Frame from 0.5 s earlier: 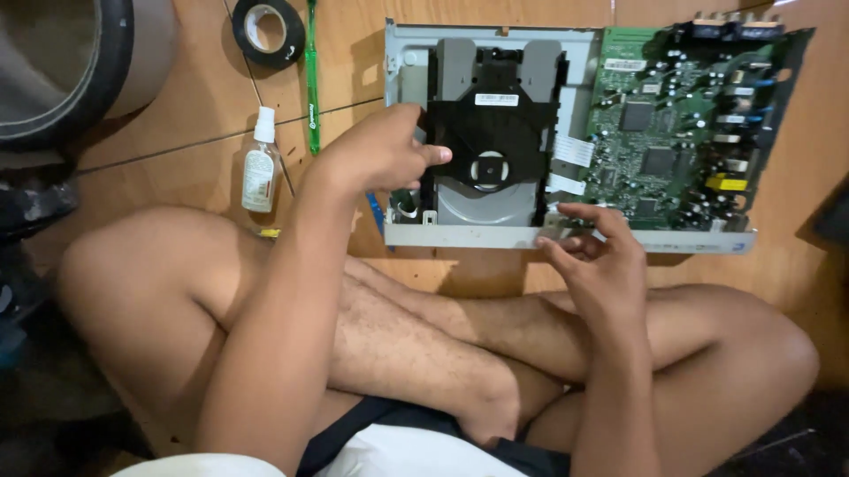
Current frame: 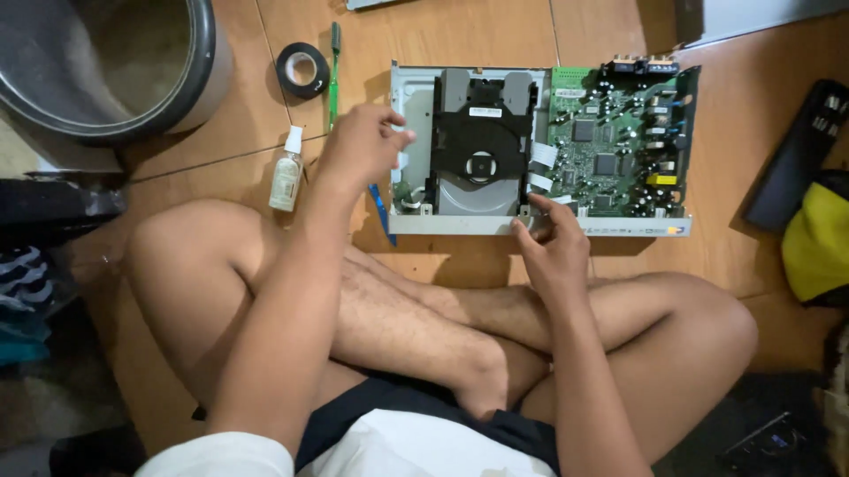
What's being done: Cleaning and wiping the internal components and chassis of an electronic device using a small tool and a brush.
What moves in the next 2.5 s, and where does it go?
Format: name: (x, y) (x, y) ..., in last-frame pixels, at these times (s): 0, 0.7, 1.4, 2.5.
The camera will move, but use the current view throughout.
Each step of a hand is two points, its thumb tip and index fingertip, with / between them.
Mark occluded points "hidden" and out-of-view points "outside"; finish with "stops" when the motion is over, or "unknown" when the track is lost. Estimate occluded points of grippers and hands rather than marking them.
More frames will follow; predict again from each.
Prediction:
black and gray disc drive mechanism: (483, 143) (468, 151) (479, 154) (502, 121)
left hand: (406, 139)/(405, 127) (446, 152)/(412, 122) (453, 130)/(419, 100) (461, 116)/(450, 77)
right hand: (514, 226)/(532, 198) (509, 224)/(522, 192) (524, 165)/(547, 129) (543, 123)/(573, 72)

